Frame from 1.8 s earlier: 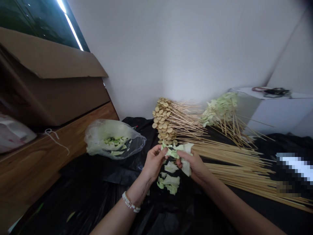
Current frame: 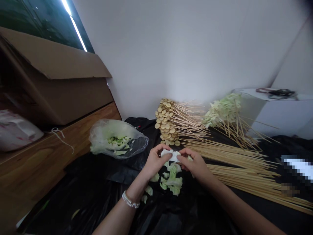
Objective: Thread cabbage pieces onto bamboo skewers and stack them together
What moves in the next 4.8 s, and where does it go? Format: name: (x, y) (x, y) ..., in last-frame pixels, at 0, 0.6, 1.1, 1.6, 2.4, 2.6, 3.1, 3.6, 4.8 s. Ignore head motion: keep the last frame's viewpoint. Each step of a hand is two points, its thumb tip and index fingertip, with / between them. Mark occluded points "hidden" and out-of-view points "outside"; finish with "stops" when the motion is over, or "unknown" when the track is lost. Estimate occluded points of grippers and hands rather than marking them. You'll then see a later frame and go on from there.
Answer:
pale cabbage leaf piece: (172, 155) (174, 160) (181, 174) (175, 159) (179, 155) (174, 152) (173, 150) (173, 151) (175, 157)
left hand: (174, 155)/(170, 150) (176, 160)/(173, 157) (166, 175)/(169, 170) (177, 158)/(173, 158) (179, 161)/(178, 155) (172, 151)/(171, 152) (175, 157)/(172, 149) (176, 158)/(169, 151) (176, 158)/(174, 154)
right hand: (176, 157)/(177, 157) (176, 161)/(178, 163) (179, 180)/(179, 179) (174, 164)/(172, 152) (182, 148)/(177, 146) (178, 153)/(176, 146) (176, 156)/(175, 151) (175, 160)/(176, 151) (178, 158)/(178, 158)

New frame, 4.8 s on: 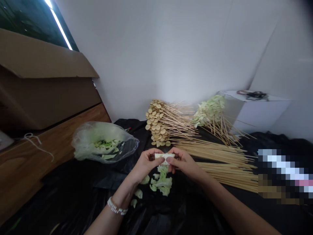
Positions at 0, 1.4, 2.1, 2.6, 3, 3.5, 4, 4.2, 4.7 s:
pale cabbage leaf piece: (164, 158) (165, 157) (158, 154) (155, 152) (156, 152) (156, 149) (155, 148) (157, 148) (157, 150)
bamboo skewer: hidden hidden hidden hidden (177, 155) (172, 157) (167, 152) (166, 154) (167, 155)
left hand: (165, 159)/(163, 155) (162, 157)/(161, 148) (160, 155)/(156, 157) (159, 151)/(156, 152) (159, 151)/(158, 151) (157, 151)/(156, 150) (156, 150)/(155, 149) (158, 151)/(156, 150) (159, 152)/(156, 151)
right hand: (166, 159)/(167, 159) (166, 162)/(163, 155) (165, 158)/(169, 155) (179, 158)/(178, 160) (178, 158)/(178, 161) (177, 156)/(176, 158) (174, 156)/(168, 151) (172, 159)/(166, 154) (172, 159)/(166, 155)

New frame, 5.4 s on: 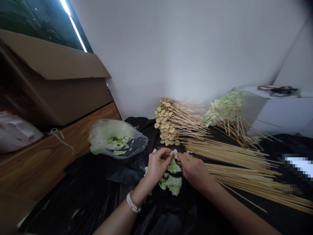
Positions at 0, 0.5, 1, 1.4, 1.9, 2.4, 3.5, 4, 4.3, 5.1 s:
pale cabbage leaf piece: (174, 153) (171, 149) (174, 146) (172, 149) (171, 149) (172, 150) (173, 151) (174, 149) stops
bamboo skewer: (180, 157) (179, 154) (181, 149) (178, 151) (178, 152) (178, 152) (179, 154) (179, 152) stops
small white cabbage piece: hidden hidden (165, 151) (159, 141) (160, 141) (162, 141) (167, 144) (171, 146) stops
light green cabbage piece: hidden hidden hidden (163, 155) (163, 155) (163, 155) (163, 155) (163, 155) (163, 152) (160, 145)
left hand: (173, 154)/(173, 154) (169, 151)/(169, 148) (165, 152)/(165, 152) (158, 143)/(156, 142) (159, 143)/(159, 140) (162, 145)/(162, 141) (167, 148)/(166, 143) (167, 149)/(168, 144) (164, 153)/(162, 150) (159, 146)/(158, 145)
right hand: (185, 161)/(177, 156) (182, 157)/(179, 156) (184, 154)/(181, 152) (183, 155)/(179, 153) (183, 156)/(179, 154) (183, 157)/(179, 156) (183, 157)/(180, 160) (183, 156)/(180, 157) stops

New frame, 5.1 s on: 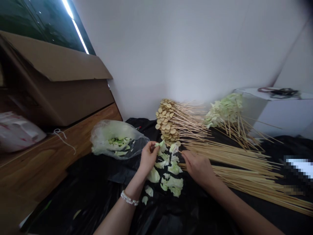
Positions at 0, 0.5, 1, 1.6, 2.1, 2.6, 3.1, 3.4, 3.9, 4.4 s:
light green cabbage piece: (162, 146) (162, 143) (164, 143) (172, 145) (171, 146) (169, 148) stops
whitish cabbage piece: hidden hidden hidden hidden (160, 156) (159, 144) (162, 144) (163, 146) stops
left hand: (161, 147)/(159, 146) (162, 145)/(160, 145) (165, 147)/(163, 146) (168, 155)/(166, 151) (162, 153)/(160, 154) (163, 148)/(160, 144) (164, 148)/(163, 143) (164, 149)/(165, 144) (167, 150)/(167, 144) (169, 150)/(168, 144)
right hand: (185, 156)/(182, 156) (184, 158)/(180, 157) (185, 159)/(181, 159) (185, 155)/(183, 155) (185, 156)/(182, 155) (184, 158)/(180, 156) (184, 159)/(180, 158) (184, 159)/(181, 161) stops

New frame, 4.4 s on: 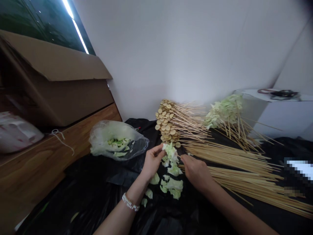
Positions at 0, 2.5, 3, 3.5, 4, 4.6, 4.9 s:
bamboo skewer: (180, 157) (244, 109) (246, 114) (246, 114) (246, 114) hidden hidden
light green cabbage piece: (171, 151) (235, 95) (236, 96) (236, 96) (236, 96) hidden hidden
small pale cabbage piece: hidden (165, 159) (165, 159) (165, 159) (167, 164) (167, 160) (167, 150)
left hand: (169, 151)/(168, 145) (155, 144)/(155, 142) (156, 144)/(156, 142) (166, 152)/(168, 151) (171, 157)/(172, 160) (166, 163)/(168, 161) (166, 151)/(167, 146)
right hand: (185, 161)/(182, 164) (246, 115)/(244, 112) (255, 112)/(255, 107) (200, 164)/(200, 168) (193, 160)/(185, 155) (192, 162)/(183, 152) (191, 162)/(181, 153)

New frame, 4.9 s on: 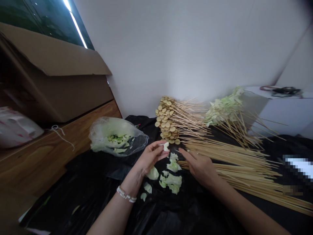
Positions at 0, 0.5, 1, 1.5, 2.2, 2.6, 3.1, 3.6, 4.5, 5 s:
bamboo skewer: (179, 151) (178, 153) (180, 160) (183, 162) (180, 159) (182, 155) stops
small pale cabbage piece: (166, 146) (170, 149) (175, 155) (171, 149) (177, 155) (172, 149) (174, 149) (174, 150) (173, 149) (170, 147)
left hand: (165, 147)/(166, 143) (169, 151)/(169, 146) (176, 160)/(174, 154) (171, 150)/(168, 148) (178, 160)/(175, 155) (173, 151)/(170, 149) (173, 153)/(171, 149) (174, 153)/(172, 150) (172, 149)/(170, 148) (169, 150)/(167, 148)
right hand: (190, 158)/(180, 149) (187, 159)/(179, 151) (180, 163)/(178, 158) (183, 163)/(182, 163) (180, 162)/(180, 157) (183, 161)/(182, 154) (187, 159)/(181, 154) (186, 159)/(181, 155) (187, 158)/(182, 153) (189, 159)/(182, 155)

